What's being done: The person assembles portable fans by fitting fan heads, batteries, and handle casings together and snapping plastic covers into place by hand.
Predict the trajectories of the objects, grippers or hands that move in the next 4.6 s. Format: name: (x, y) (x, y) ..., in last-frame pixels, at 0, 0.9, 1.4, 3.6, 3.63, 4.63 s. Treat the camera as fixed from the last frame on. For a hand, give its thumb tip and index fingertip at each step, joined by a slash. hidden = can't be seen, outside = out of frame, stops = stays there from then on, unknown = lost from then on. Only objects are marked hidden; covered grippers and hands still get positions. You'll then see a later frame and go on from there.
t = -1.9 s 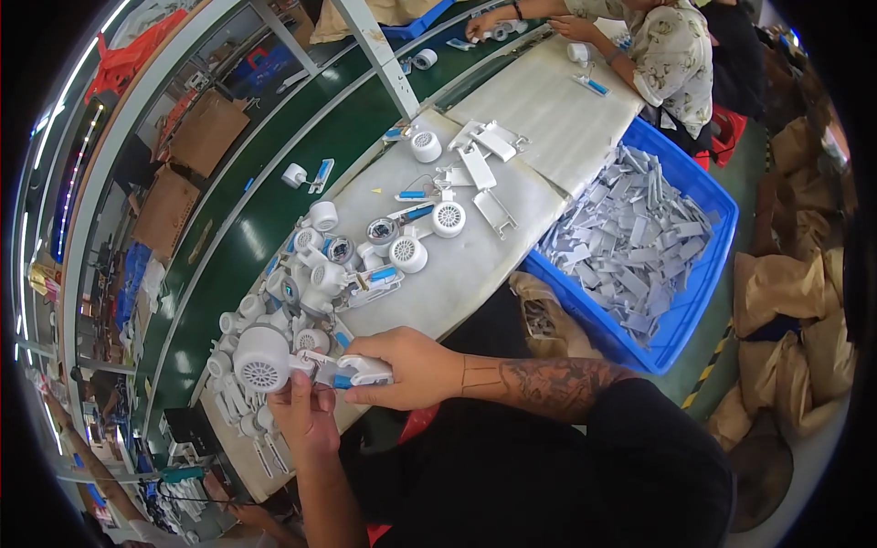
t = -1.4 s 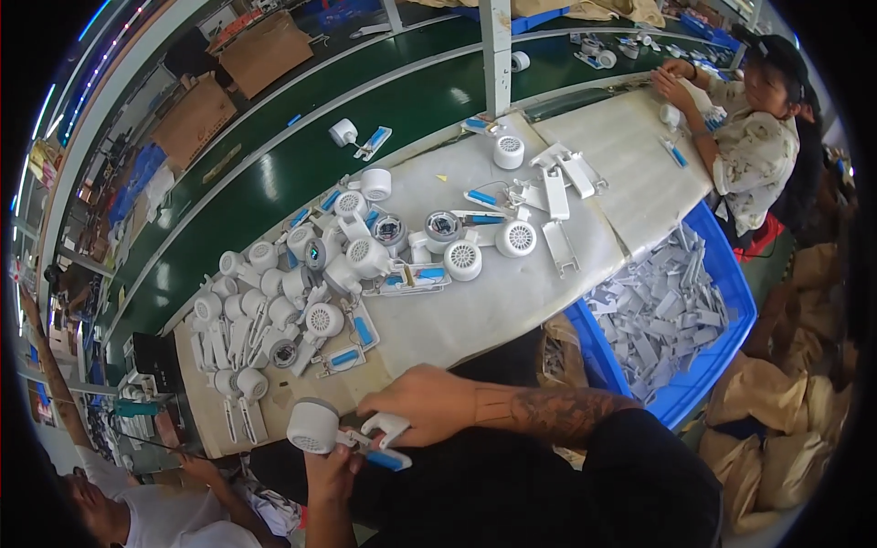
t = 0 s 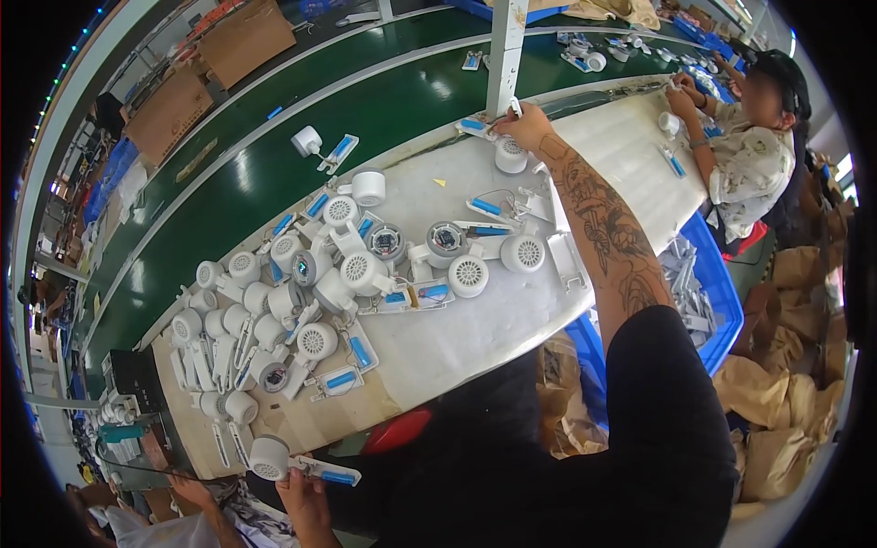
white portable fan with blue battery: (295, 464) (297, 463) (298, 460) (259, 364) (250, 368) (251, 378)
white plastic handle cover: (515, 110) (515, 109) (536, 98) (336, 323) (331, 327) (310, 391)
left hand: (291, 468)/(292, 455) (290, 468)/(294, 458) (292, 465)/(294, 453) (269, 368)/(265, 347) (264, 371)/(262, 351) (273, 381)/(268, 365)
right hand: (498, 131)/(510, 123) (513, 121)/(507, 113) (533, 111)/(525, 104) (304, 361)/(305, 331) (300, 361)/(303, 330) (303, 381)/(269, 359)

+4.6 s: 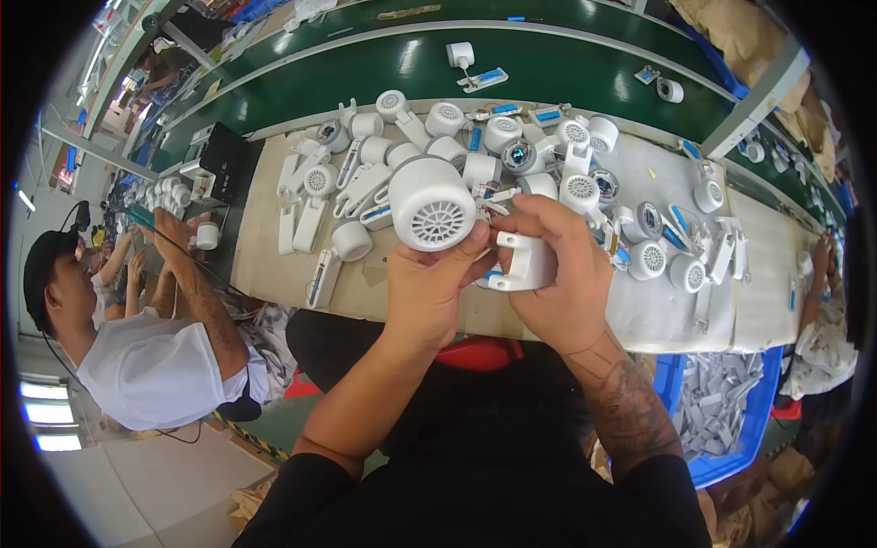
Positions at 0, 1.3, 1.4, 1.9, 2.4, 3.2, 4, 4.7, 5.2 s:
white portable fan with blue battery: (445, 212) (520, 223) (515, 221) (540, 266) (438, 201) (399, 226) (245, 238) (251, 232) (225, 217)
white portable fan with blue battery: (467, 62) (467, 62) (467, 62) (467, 62) (467, 62) (467, 62) (467, 62) (401, 46) (432, 155)
white plastic handle cover: (525, 262) (592, 161) (589, 162) (554, 177) (533, 239) (481, 252) hidden hidden hidden
left hand: (476, 230)/(475, 212) (514, 268)/(525, 247) (512, 267)/(524, 248) (541, 307)/(548, 276) (453, 214)/(469, 205) (432, 238)/(438, 213) (266, 260)/(263, 254) (261, 260)/(249, 258) (369, 197)/(426, 185)
right hand: (508, 249)/(520, 203) (534, 203)/(525, 143) (534, 207)/(525, 144) (535, 264)/(517, 207) (515, 251)/(537, 192) (490, 271)/(501, 217) (351, 106)/(373, 112) (424, 42)/(408, 22) (475, 135)/(429, 91)

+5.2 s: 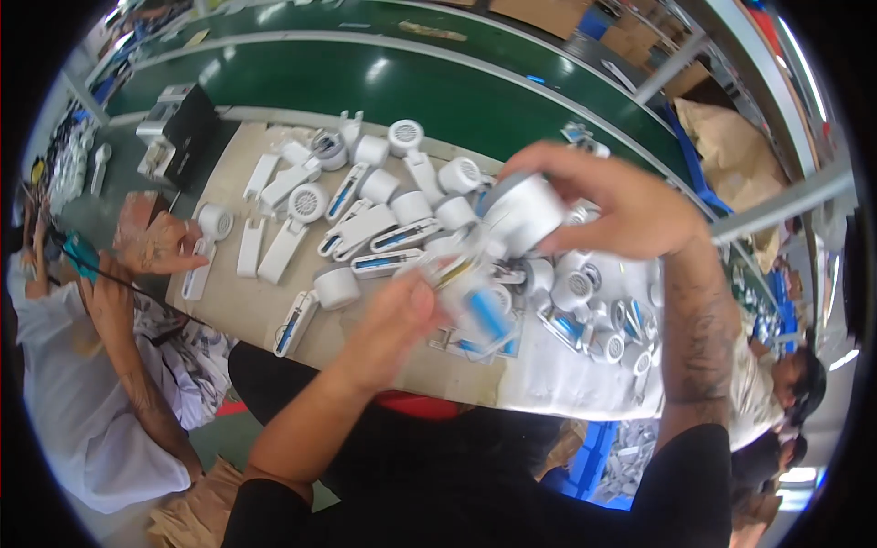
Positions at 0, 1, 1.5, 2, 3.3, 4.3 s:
white portable fan with blue battery: (496, 249) (622, 355) (565, 335) (539, 362) (573, 314) (516, 331)
left hand: (422, 281)/(460, 265) (487, 245)/(537, 240) (522, 279)/(536, 264) (549, 371)/(562, 353) (560, 351)/(564, 334) (486, 343)/(501, 329)
right hand: (547, 246)/(511, 177) (541, 316)/(555, 315) (529, 342)/(537, 341) (589, 341)/(535, 279) (612, 334)/(604, 248) (630, 273)/(607, 243)

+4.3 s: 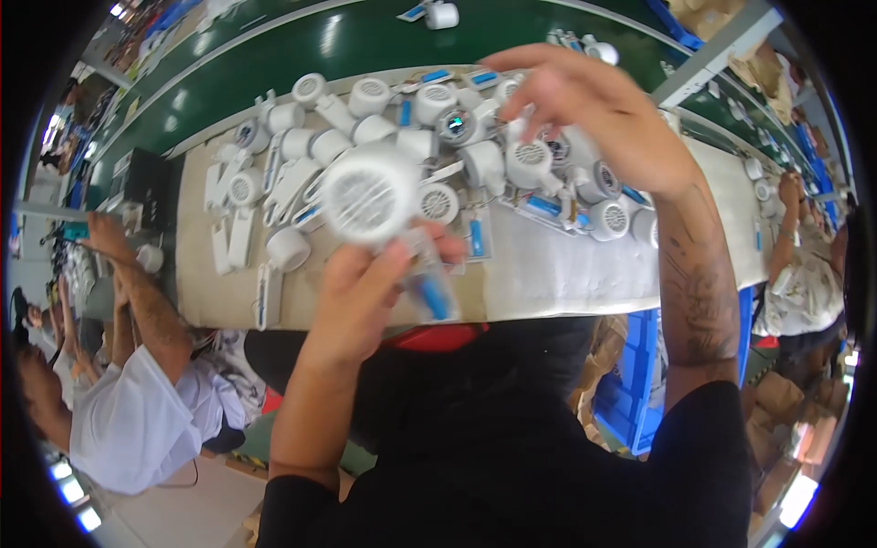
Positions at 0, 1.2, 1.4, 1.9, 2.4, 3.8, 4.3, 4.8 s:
white portable fan with blue battery: (386, 219) (402, 209) (390, 216) (354, 230) (307, 224) (263, 271) (189, 248) (200, 228)
white portable fan with blue battery: (434, 15) (434, 15) (434, 15) (434, 15) (434, 15) (434, 15) (339, 28) (379, 11)
white plastic handle cover: hidden (520, 223) (464, 235) (421, 237) (369, 234) (319, 275) hidden hidden
left hand: (399, 247)/(428, 227) (413, 236)/(421, 205) (418, 241)/(418, 207) (392, 232)/(379, 202) (322, 230)/(322, 200) (277, 267)/(283, 258) (197, 260)/(190, 269) (208, 250)/(197, 252)
right hand: (545, 103)/(515, 85) (521, 243)/(532, 177) (458, 259)/(442, 194) (429, 266)/(439, 221) (379, 255)/(404, 251) (385, 311)/(395, 312) (362, 31)/(354, 4) (384, 16)/outside

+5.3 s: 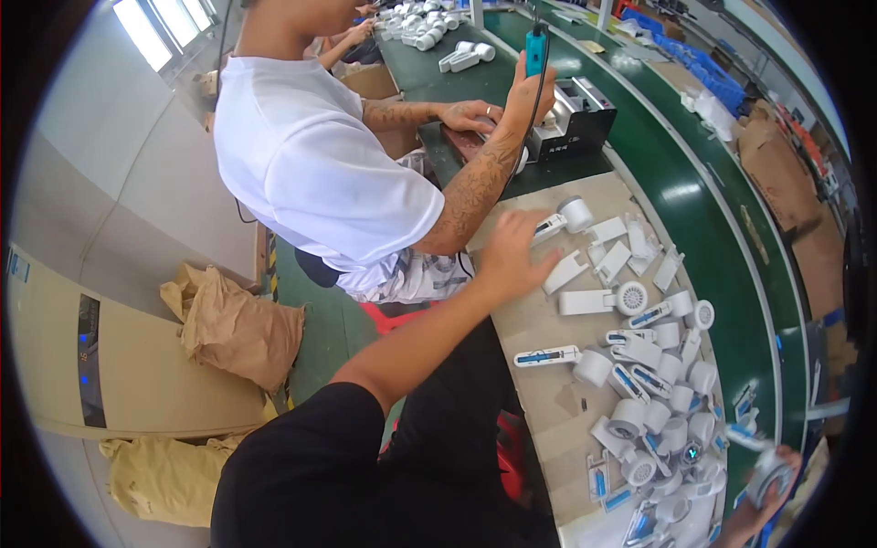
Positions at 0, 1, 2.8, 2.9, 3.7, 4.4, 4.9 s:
white portable fan with blue battery: (765, 466) (655, 503) (682, 497) (681, 497) (685, 495) (678, 500) (692, 483)
left hand: (560, 252)/(553, 223) (655, 441)/(646, 489) (658, 496)/(661, 490) (658, 496)/(661, 491) (652, 503)/(662, 495) (653, 512)/(660, 505) (663, 497)/(673, 481)
right hand: (781, 485)/(784, 457) (689, 523)/(694, 473) (696, 533)/(733, 469) (695, 534)/(735, 470) (697, 513)/(720, 475) (698, 505)/(703, 480) (711, 485)/(722, 470)

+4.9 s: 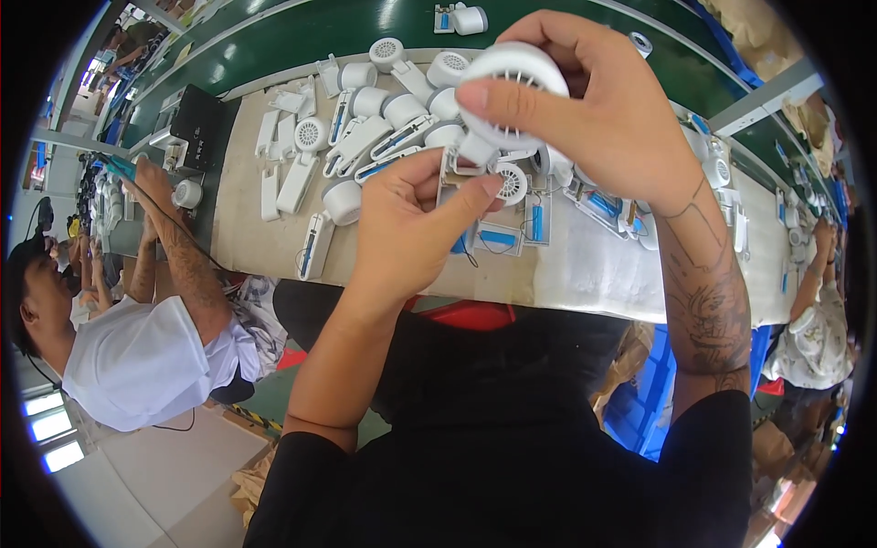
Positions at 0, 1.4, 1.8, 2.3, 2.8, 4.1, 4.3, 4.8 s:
white portable fan with blue battery: (491, 134) (514, 174) (507, 180) (388, 242) (452, 165) (319, 248) (277, 262) (278, 249)
white portable fan with blue battery: (462, 21) (462, 21) (462, 21) (462, 21) (462, 21) (462, 21) (462, 21) (349, 32)
white plastic handle cover: hidden hidden hidden (739, 228) (755, 194) (350, 291) hidden hidden
left hand: (493, 184)/(489, 160) (513, 216)/(520, 192) (499, 203)/(515, 201) (397, 261)/(398, 237) (432, 181)/(447, 190) (349, 275)/(341, 250) (296, 283)/(283, 273) (287, 274)/(272, 264)
right hand: (476, 106)/(494, 78) (521, 147)/(508, 105) (532, 149)/(531, 117) (739, 233)/(745, 229) (743, 214)/(757, 203) (454, 317)/(458, 293) (474, 188)/(466, 169) (364, 34)/(378, 2)

